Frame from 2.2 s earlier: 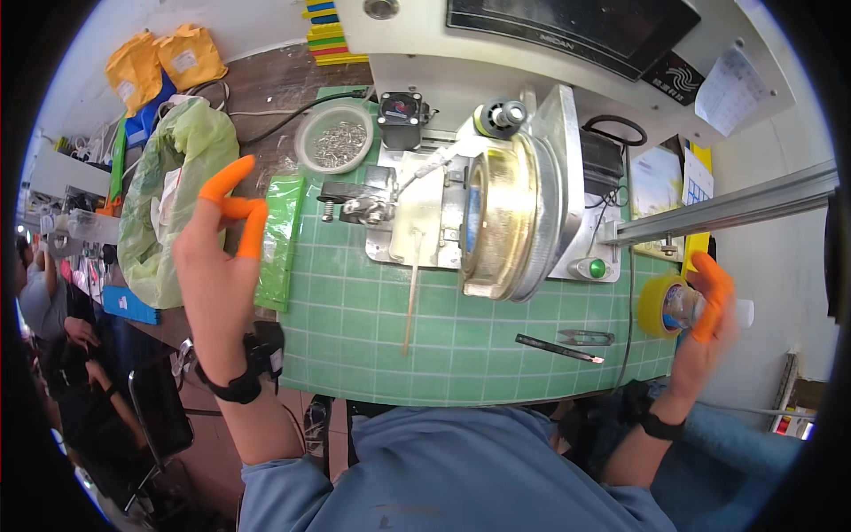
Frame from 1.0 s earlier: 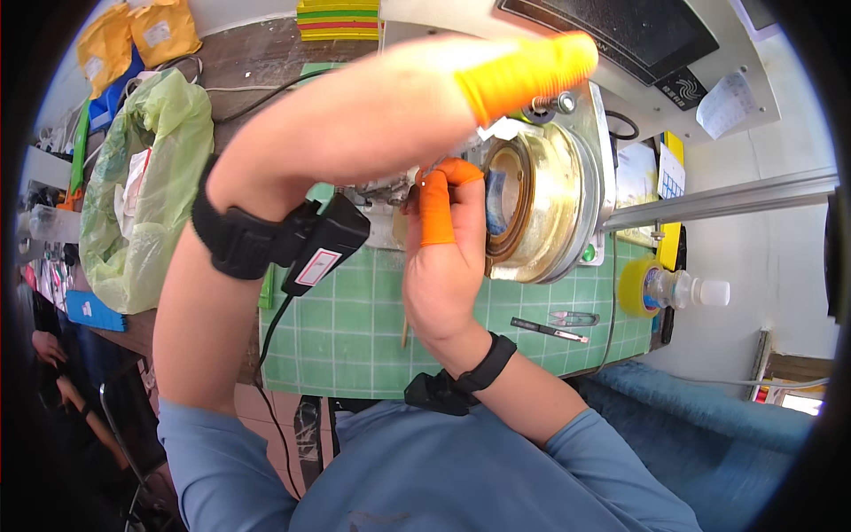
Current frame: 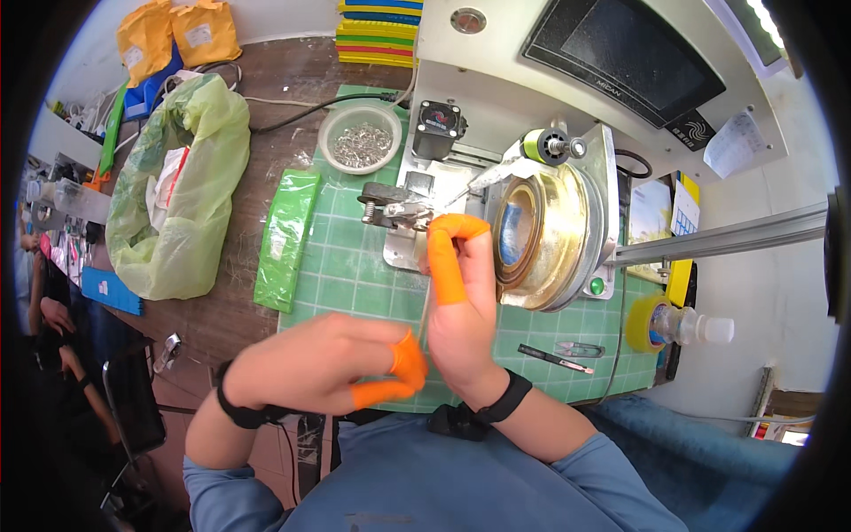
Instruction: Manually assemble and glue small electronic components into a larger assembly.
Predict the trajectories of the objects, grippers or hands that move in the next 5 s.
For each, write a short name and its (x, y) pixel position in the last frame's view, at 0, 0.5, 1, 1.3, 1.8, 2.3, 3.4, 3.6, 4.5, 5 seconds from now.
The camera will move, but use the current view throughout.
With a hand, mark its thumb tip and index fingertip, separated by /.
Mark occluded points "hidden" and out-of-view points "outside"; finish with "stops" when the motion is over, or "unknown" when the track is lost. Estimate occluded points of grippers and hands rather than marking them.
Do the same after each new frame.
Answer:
left hand: (405, 405)/(403, 392) (458, 183)/(471, 168) (422, 238)/(406, 209) (473, 291)/(448, 272) (453, 267)/(454, 251) (464, 280)/(462, 262) (438, 153)/(448, 132) (441, 202)/(457, 186) (411, 342)/(420, 333) (415, 333)/(413, 323)
right hand: (435, 244)/(436, 229) (455, 188)/(444, 183) (462, 259)/(465, 243) (469, 292)/(457, 266) (467, 265)/(454, 233) (481, 266)/(468, 239) (450, 188)/(451, 173) (449, 190)/(453, 176) (441, 360)/(434, 344) (444, 324)/(444, 310)

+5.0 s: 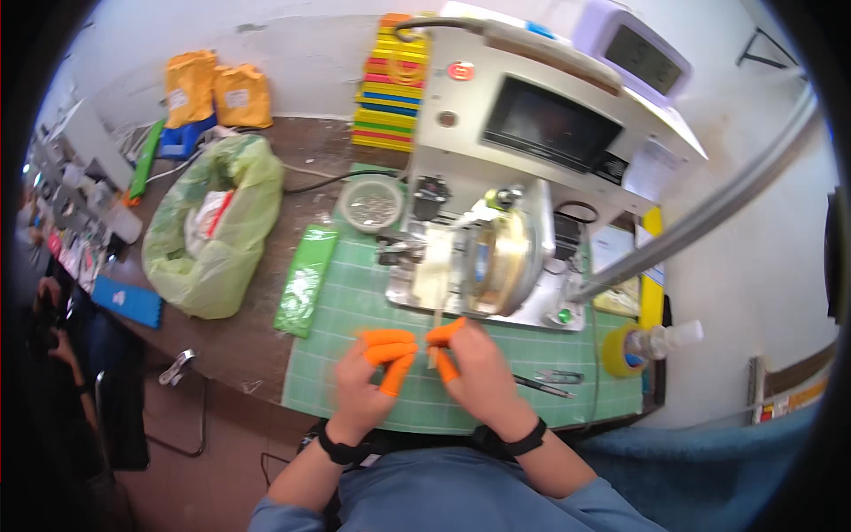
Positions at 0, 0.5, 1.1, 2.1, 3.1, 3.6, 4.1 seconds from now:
left hand: (411, 358)/(410, 348) (425, 358)/(426, 345) (413, 362)/(412, 352) (417, 368)/(418, 355) (427, 352)/(426, 343) (373, 198)/(381, 200) (395, 228)/(400, 221)
right hand: (436, 354)/(436, 342) (460, 335)/(454, 309) (449, 363)/(442, 322) (419, 406)/(427, 347) (564, 412)/(526, 417) (480, 445)/(459, 444) (469, 416)/(450, 421)

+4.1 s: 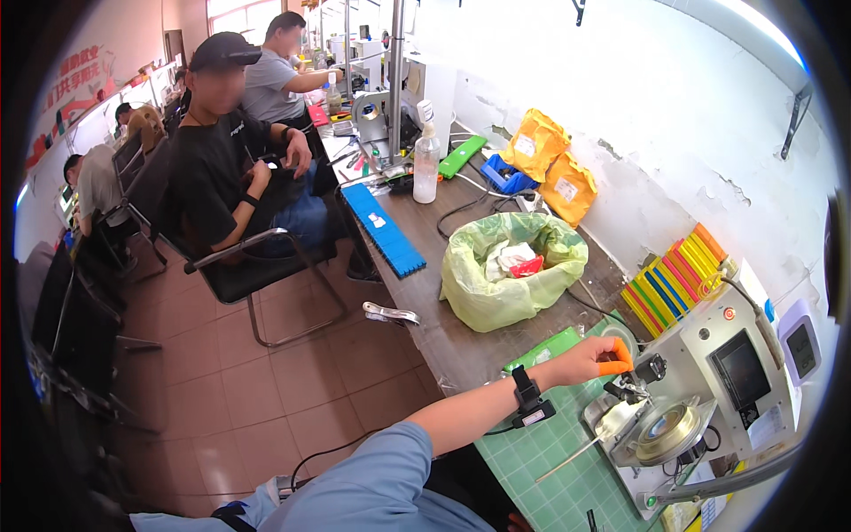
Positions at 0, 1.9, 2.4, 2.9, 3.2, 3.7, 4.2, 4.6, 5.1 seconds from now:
left hand: (623, 369)/(627, 368) (604, 365)/(611, 361) (599, 365)/(605, 360) (614, 375)/(622, 371) (616, 376)/(621, 373) (615, 362)/(619, 360) (625, 373)/(627, 371) stops
right hand: (523, 523)/(504, 517) (543, 522)/(526, 517) (528, 521)/(516, 521) (520, 505)/(509, 491) (516, 481)/(499, 474) outside/(485, 528) (534, 499)/(523, 493) outside outside

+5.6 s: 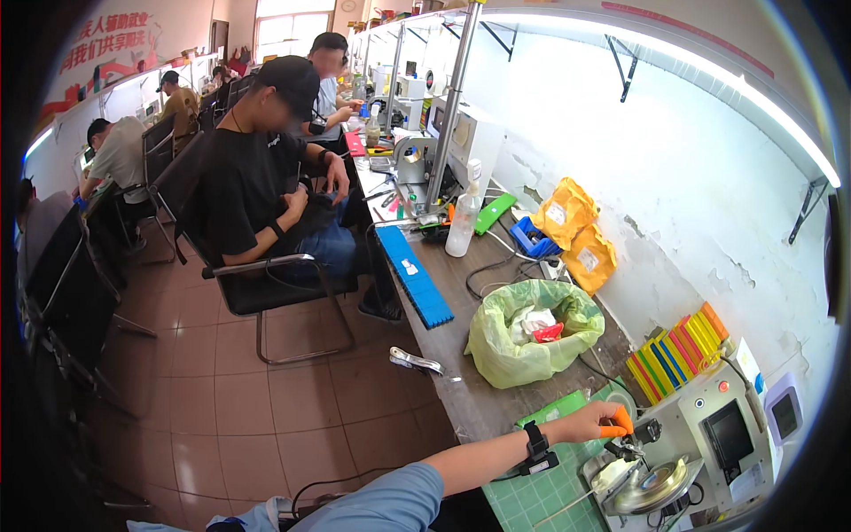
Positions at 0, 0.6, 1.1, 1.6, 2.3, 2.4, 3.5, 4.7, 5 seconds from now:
small metal thread snips: outside outside outside outside outside outside outside (574, 531) (618, 488)
left hand: (622, 435)/(628, 432) (620, 435)/(628, 432) (619, 437)/(626, 432) (620, 436)/(627, 431) (616, 436)/(624, 430) (616, 435)/(623, 430) (621, 446)/(627, 444) (634, 457)/(635, 454) (634, 457)/(636, 453)
right hand: outside outside outside outside outside outside outside (585, 524)/(566, 520) (625, 487)/(611, 475)

